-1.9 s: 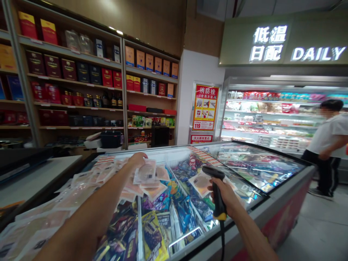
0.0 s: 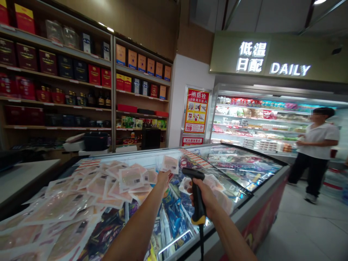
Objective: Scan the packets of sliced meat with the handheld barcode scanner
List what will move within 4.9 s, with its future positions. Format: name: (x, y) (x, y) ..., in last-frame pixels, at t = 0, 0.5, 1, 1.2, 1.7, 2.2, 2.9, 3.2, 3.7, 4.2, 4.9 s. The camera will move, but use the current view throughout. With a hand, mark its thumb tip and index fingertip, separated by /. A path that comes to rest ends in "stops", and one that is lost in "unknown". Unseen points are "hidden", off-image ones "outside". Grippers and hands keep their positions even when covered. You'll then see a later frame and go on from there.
black and yellow barcode scanner: (196, 192) (200, 191) (206, 190) (208, 191) (216, 191) (208, 190) (192, 192) (197, 192) (206, 192) (227, 193) (225, 195)
sliced meat packet: (171, 165) (162, 170) (153, 176) (153, 174) (153, 169) (153, 169) hidden hidden hidden hidden hidden
sliced meat packet: hidden (188, 186) (188, 186) (188, 186) (195, 184) (178, 173) (165, 163) (160, 167) (155, 176) stops
sliced meat packet: hidden hidden hidden hidden hidden hidden hidden hidden hidden (200, 182) (189, 171)
right hand: (195, 179)/(191, 184) (197, 178)/(194, 183) (203, 179)/(201, 183) (205, 180)/(203, 184) (212, 180)/(210, 184) (204, 180)/(203, 184) (190, 179)/(188, 185) (194, 179)/(193, 184) (203, 181)/(201, 185) (223, 183)/(221, 187) (221, 183)/(219, 187)

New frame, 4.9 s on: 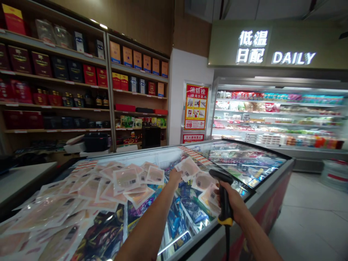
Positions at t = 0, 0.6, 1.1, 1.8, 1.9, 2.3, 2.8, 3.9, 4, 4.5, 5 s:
black and yellow barcode scanner: (223, 194) (193, 193) (200, 192) (223, 193) (227, 193) (233, 196) (220, 193) (210, 193) (211, 192) (223, 193) (236, 197)
sliced meat packet: (187, 169) (166, 162) (162, 166) (155, 171) (155, 171) (155, 171) (155, 171) hidden hidden hidden hidden
sliced meat packet: hidden hidden hidden (201, 180) (201, 180) (203, 178) (184, 167) (158, 172) (159, 172) (156, 171) (141, 168)
bunch of sliced meat packets: hidden hidden hidden (128, 182) (128, 182) (128, 182) (128, 182) (128, 182) (128, 182) (128, 182) (112, 181)
left hand: (180, 172)/(181, 168) (164, 168)/(163, 165) unknown
right hand: (219, 182)/(217, 186) (190, 180)/(187, 185) (197, 180)/(195, 185) (219, 181)/(217, 185) (223, 182)/(221, 186) (229, 184)/(227, 188) (216, 181)/(214, 185) (206, 180)/(204, 184) (207, 180)/(205, 184) (219, 182)/(217, 185) (231, 184)/(229, 188)

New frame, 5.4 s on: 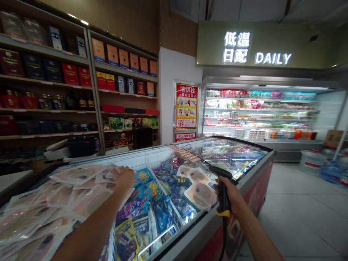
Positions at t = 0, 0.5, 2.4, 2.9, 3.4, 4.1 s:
black and yellow barcode scanner: (222, 188) (227, 191) (176, 194) (177, 192) (191, 190) (214, 189)
sliced meat packet: (185, 172) (183, 173) (152, 166) (144, 171) (135, 176) (136, 178)
sliced meat packet: (202, 194) (202, 194) hidden hidden hidden (189, 192)
left hand: (129, 174)/(131, 174) (189, 182)/(185, 176) (152, 173)/(148, 168) unknown
right hand: (219, 177)/(217, 181) (223, 180)/(222, 183) (173, 181)/(171, 187) (174, 179)/(173, 185) (187, 178)/(186, 183) (210, 180)/(209, 182)

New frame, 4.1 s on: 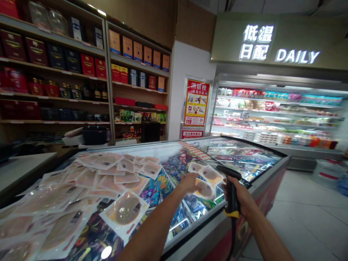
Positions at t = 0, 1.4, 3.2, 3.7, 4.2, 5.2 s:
black and yellow barcode scanner: (231, 188) (204, 187) (235, 188) (200, 182) (202, 181) (234, 186)
sliced meat packet: (202, 188) (162, 168) (144, 171) (144, 171) hidden hidden
sliced meat packet: (196, 167) hidden (194, 164) (176, 155) (163, 158) (147, 168)
left hand: (201, 185)/(200, 176) (156, 164)/(157, 163) (190, 166)/(190, 165) (175, 162)/(175, 159) (157, 165)/(159, 163) (187, 170)/(186, 163)
right hand: (227, 178)/(225, 181) (201, 175)/(199, 179) (232, 177)/(230, 181) (198, 170)/(195, 174) (199, 169)/(198, 174) (230, 176)/(229, 179)

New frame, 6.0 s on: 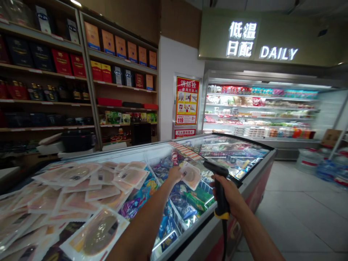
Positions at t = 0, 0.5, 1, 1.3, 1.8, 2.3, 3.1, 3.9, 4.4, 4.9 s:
black and yellow barcode scanner: (219, 187) (191, 192) (178, 193) (184, 189) (202, 186) (215, 188) (178, 195) (140, 172) (82, 170) (110, 183)
sliced meat packet: (190, 175) (171, 173) (154, 171) (135, 177) (135, 177) (118, 181) stops
sliced meat packet: hidden hidden hidden (176, 177) (176, 177) (182, 174) (155, 170) (129, 175) (101, 179) (132, 171)
left hand: (182, 177)/(183, 174) (162, 169)/(166, 165) (148, 165)/(153, 161) (131, 166)/(137, 163) (141, 162)/(144, 157) (184, 184)/(175, 172) (149, 170)/(149, 159) (131, 167)/(140, 168) (88, 163)/(94, 169) (112, 181)/(121, 185)
right hand: (215, 175)/(213, 179) (187, 180)/(185, 184) (173, 181)/(173, 186) (179, 177)/(178, 181) (197, 176)/(198, 180) (210, 177)/(210, 182) (174, 182)/(173, 188) (131, 165)/(134, 165) (137, 164)/(142, 162) unknown

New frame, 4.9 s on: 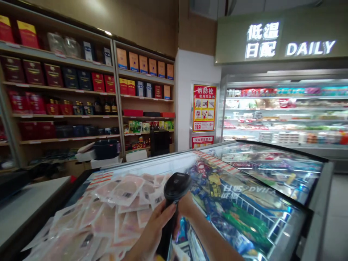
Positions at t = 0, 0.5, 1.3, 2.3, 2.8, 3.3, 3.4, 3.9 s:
black and yellow barcode scanner: (172, 204) (194, 207) (207, 214) (193, 210) (166, 212) (162, 212) (162, 211) (168, 213)
sliced meat packet: (172, 200) (172, 200) (172, 200) (172, 200) (172, 200) (172, 200) (177, 199) (191, 191)
sliced meat packet: (195, 192) (222, 185) (239, 182) (242, 184) (253, 189) (254, 194) stops
left hand: (176, 204)/(180, 206) (202, 206)/(200, 210) (215, 217)/(213, 225) (199, 204)/(201, 212) (177, 205)/(176, 203) (172, 207)/(174, 200) (172, 206)/(174, 199) (177, 210)/(179, 205)

